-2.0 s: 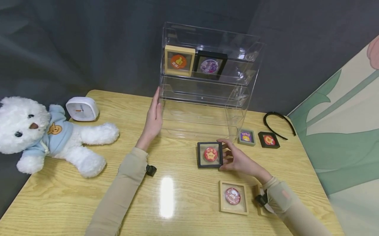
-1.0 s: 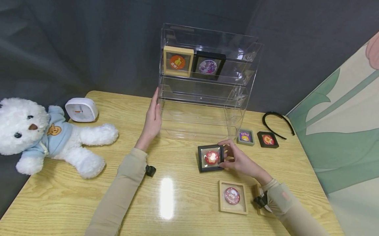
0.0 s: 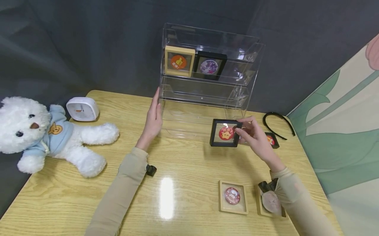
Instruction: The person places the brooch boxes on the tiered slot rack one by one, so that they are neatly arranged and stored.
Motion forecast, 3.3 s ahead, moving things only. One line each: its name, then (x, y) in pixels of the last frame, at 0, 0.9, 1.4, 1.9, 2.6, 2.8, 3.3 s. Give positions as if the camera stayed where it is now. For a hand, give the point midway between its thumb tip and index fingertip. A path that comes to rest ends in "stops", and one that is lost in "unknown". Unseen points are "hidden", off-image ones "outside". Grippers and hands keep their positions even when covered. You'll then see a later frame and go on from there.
black brooch box with red star badge: (226, 133) (236, 115) (240, 100) (249, 77) (256, 54) (256, 51) (247, 53)
right hand: (242, 126) (254, 107) (259, 91) (269, 69) (277, 47) (276, 43) (264, 42)

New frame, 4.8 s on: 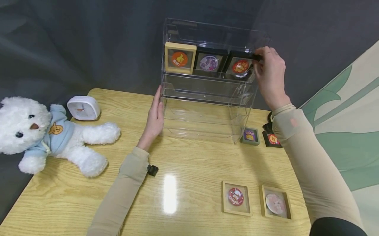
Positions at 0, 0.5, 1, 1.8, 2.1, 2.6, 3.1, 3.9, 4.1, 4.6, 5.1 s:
beige brooch box with red and white badge: (236, 197) (236, 197) (236, 197) (236, 197) (236, 197) (236, 197) (236, 197) (235, 191) (235, 189) (234, 187) (231, 163)
right hand: (260, 56) (264, 56) (261, 94) (244, 161) (242, 177) (242, 195) (240, 199) (241, 190) (243, 189) (245, 181) (245, 157)

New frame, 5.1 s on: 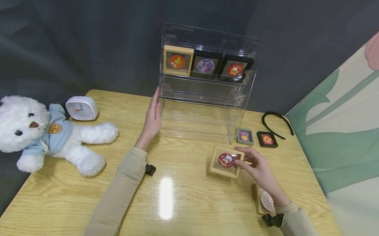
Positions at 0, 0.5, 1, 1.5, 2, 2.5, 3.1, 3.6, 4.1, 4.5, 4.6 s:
beige brooch box with red and white badge: (226, 161) (226, 135) (221, 122) (208, 102) (196, 85) (188, 77) (183, 81) (178, 85) stops
right hand: (240, 156) (240, 131) (237, 117) (223, 97) (210, 79) (202, 71) (195, 75) (189, 79) (188, 81) (189, 82) (192, 82)

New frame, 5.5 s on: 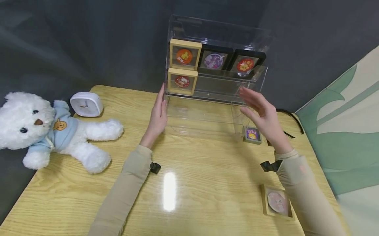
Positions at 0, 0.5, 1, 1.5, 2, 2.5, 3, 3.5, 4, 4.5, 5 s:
beige brooch box with pink badge: (277, 202) (277, 202) (277, 202) (277, 202) (278, 200) (277, 201) (275, 195) (269, 188) (265, 170) (252, 153) (242, 134)
right hand: (247, 99) (259, 116) (274, 140) (282, 173) (287, 197) (289, 201) (288, 195) (285, 185) (283, 168) (275, 150) (266, 129)

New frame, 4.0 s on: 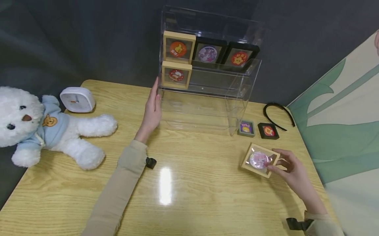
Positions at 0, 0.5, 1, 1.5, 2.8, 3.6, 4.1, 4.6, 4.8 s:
beige brooch box with pink badge: (259, 160) (252, 144) (242, 125) (234, 98) (211, 70) (207, 74) (204, 79) stops
right hand: (275, 160) (268, 143) (259, 123) (251, 94) (226, 65) (221, 70) (219, 74) stops

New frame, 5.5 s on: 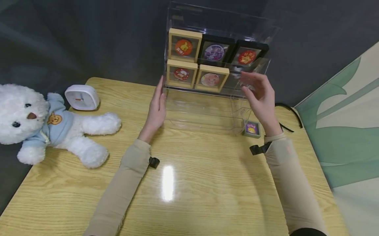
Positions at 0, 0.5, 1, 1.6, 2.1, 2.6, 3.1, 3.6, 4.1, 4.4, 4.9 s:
small grey brooch box with purple badge: (252, 129) (252, 129) (252, 129) (252, 129) (252, 129) (254, 129) (255, 129) (255, 129) (258, 129) (258, 131) (261, 130)
right hand: (249, 81) (274, 102) (277, 116) (273, 123) (264, 128) (260, 130) (261, 128) (262, 127) (263, 128) (264, 128) (269, 125)

